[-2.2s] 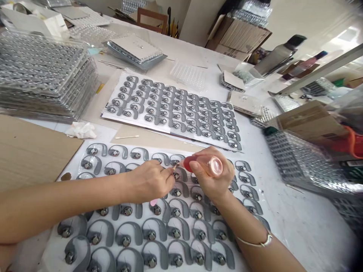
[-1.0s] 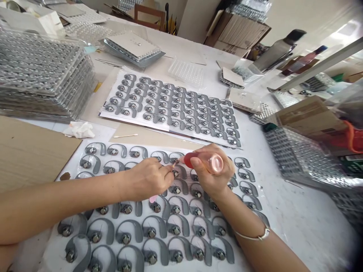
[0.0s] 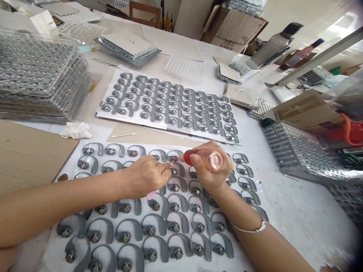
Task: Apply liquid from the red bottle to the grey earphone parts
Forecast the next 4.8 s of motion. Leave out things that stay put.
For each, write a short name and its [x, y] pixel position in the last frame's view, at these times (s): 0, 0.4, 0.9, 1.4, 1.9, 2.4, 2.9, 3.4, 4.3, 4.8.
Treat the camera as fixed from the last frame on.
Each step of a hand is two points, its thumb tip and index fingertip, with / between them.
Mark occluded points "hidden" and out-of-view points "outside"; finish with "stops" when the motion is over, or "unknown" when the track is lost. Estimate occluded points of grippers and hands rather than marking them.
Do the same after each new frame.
red squeeze bottle: [201, 159] [202, 160] [203, 161] [202, 162] [201, 164] [203, 165] [201, 164] [200, 164] [235, 171] [206, 179]
thin pink pick tool: [161, 180] [160, 179] [159, 177] [159, 174] [159, 168] [158, 165] [158, 164] [156, 162] [157, 198] [159, 201]
left hand: [164, 172]/[165, 174] [165, 172]/[165, 174] [161, 172]/[167, 170] [160, 171]/[165, 171] [163, 167]/[173, 168] [165, 166]/[172, 166] [163, 166]/[172, 165] [165, 165]/[171, 166] [165, 190]/[166, 190] [165, 191]/[164, 191]
right hand: [190, 153]/[195, 155] [190, 155]/[195, 157] [190, 156]/[197, 159] [189, 157]/[197, 161] [188, 159]/[194, 163] [191, 160]/[195, 161] [188, 159]/[194, 160] [188, 159]/[192, 161] [227, 168]/[225, 158] [192, 174]/[196, 173]

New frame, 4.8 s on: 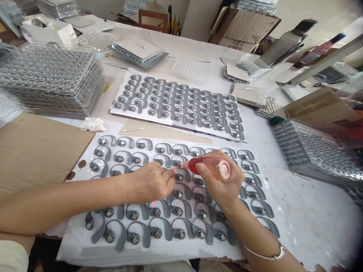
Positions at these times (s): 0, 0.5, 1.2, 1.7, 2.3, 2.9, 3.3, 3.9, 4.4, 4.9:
thin pink pick tool: [164, 187] [164, 187] [164, 186] [164, 186] [164, 186] [163, 186] [162, 186] [161, 183] [159, 181] [160, 177]
left hand: [170, 178]/[170, 179] [169, 178]/[168, 180] [170, 179]/[169, 179] [170, 179]/[170, 179] [169, 177]/[171, 179] [170, 177]/[171, 179] [172, 178]/[171, 178] [169, 176]/[173, 175] [164, 174]/[172, 173] [166, 173]/[174, 172]
right hand: [195, 162]/[199, 162] [190, 163]/[195, 162] [192, 162]/[195, 162] [194, 161]/[197, 163] [197, 162]/[201, 163] [195, 162]/[200, 166] [196, 163]/[202, 167] [194, 164]/[199, 167] [194, 166]/[200, 169] [194, 166]/[201, 171]

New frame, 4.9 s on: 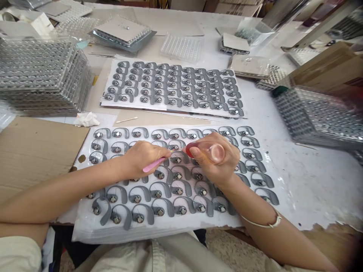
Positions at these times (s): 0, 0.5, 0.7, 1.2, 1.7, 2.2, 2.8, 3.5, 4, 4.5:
red squeeze bottle: [203, 150] [202, 152] [201, 152] [200, 154] [200, 153] [199, 153] [241, 141] [206, 162] stops
thin pink pick tool: [158, 162] [156, 154] [152, 151] [115, 145] [96, 135] [98, 136] [161, 181] [164, 187] stops
left hand: [164, 157]/[172, 156] [165, 154]/[171, 153] [164, 149]/[169, 147] [137, 140]/[139, 135] [115, 130]/[113, 125] [117, 131]/[116, 127] [167, 174]/[174, 174] [170, 177]/[169, 178] stops
right hand: [189, 147]/[196, 151] [189, 148]/[194, 153] [189, 149]/[193, 154] [188, 149]/[193, 155] [188, 150]/[191, 153] [187, 149]/[192, 152] [246, 133]/[231, 138] [192, 159]/[199, 155] stops

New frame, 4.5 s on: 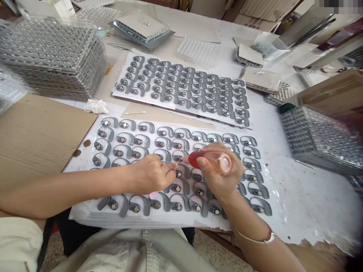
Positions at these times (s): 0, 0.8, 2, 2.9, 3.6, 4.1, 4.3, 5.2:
red squeeze bottle: [208, 161] [211, 159] [212, 164] [212, 167] [211, 168] [209, 169] [208, 169] [314, 175]
thin pink pick tool: [163, 180] [163, 179] [163, 179] [161, 174] [161, 165] [160, 161] [160, 160] [139, 250]
left hand: [171, 172]/[170, 174] [171, 171]/[172, 172] [171, 171]/[170, 172] [167, 169]/[172, 168] [168, 166]/[174, 167] [168, 163]/[175, 164] [169, 162]/[174, 163] [156, 224]/[166, 232]
right hand: [197, 156]/[203, 156] [201, 153]/[204, 156] [198, 158]/[204, 162] [198, 160]/[206, 165] [197, 162]/[205, 167] [195, 164]/[202, 167] [195, 164]/[201, 166] [352, 166]/[294, 174]

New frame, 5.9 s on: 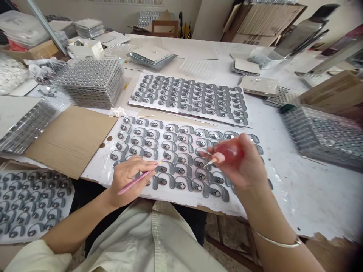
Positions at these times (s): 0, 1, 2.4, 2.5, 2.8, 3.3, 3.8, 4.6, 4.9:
red squeeze bottle: [230, 152] [230, 154] [203, 155] [203, 155] [205, 155] [204, 154] [205, 155] [205, 156] [220, 163]
thin pink pick tool: [139, 178] [170, 183] [174, 187] [174, 187] [174, 187] [173, 186] stops
left hand: [154, 172]/[158, 169] [173, 173]/[182, 174] [178, 174]/[179, 176] [178, 174]/[179, 177] [178, 174]/[180, 176] [178, 174]/[180, 176] [178, 172]/[180, 175] [177, 171]/[180, 174] [178, 170]/[182, 172]
right hand: [239, 133]/[229, 145] [240, 145]/[225, 152] [193, 151]/[198, 153] [193, 151]/[198, 154] [195, 150]/[199, 152] [195, 150]/[199, 152] [195, 150]/[199, 154] [195, 150]/[199, 155] [207, 160]/[213, 155]

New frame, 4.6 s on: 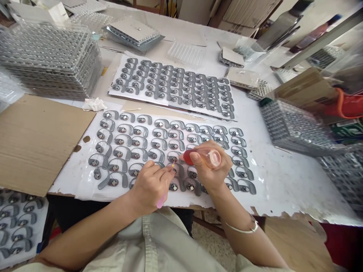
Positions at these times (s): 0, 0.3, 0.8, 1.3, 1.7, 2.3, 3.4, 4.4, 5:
red squeeze bottle: [201, 157] [217, 166] [207, 171] [203, 168] [202, 172] [202, 176] [204, 178] [202, 178] [200, 177]
thin pink pick tool: [165, 189] [165, 189] [165, 191] [164, 190] [165, 190] [165, 189] [163, 159] [159, 155] [159, 155]
left hand: [169, 174]/[173, 177] [170, 172]/[174, 175] [169, 173]/[175, 175] [170, 173]/[173, 175] [170, 173]/[174, 174] [170, 174]/[175, 176] [166, 161]/[172, 165] [166, 160]/[169, 162] [166, 160]/[169, 161]
right hand: [190, 151]/[194, 156] [204, 162]/[210, 157] [199, 166]/[206, 161] [195, 166]/[202, 160] [194, 168]/[201, 162] [192, 172]/[202, 166] [192, 172]/[202, 168] [192, 172]/[200, 168] [189, 172]/[197, 167]

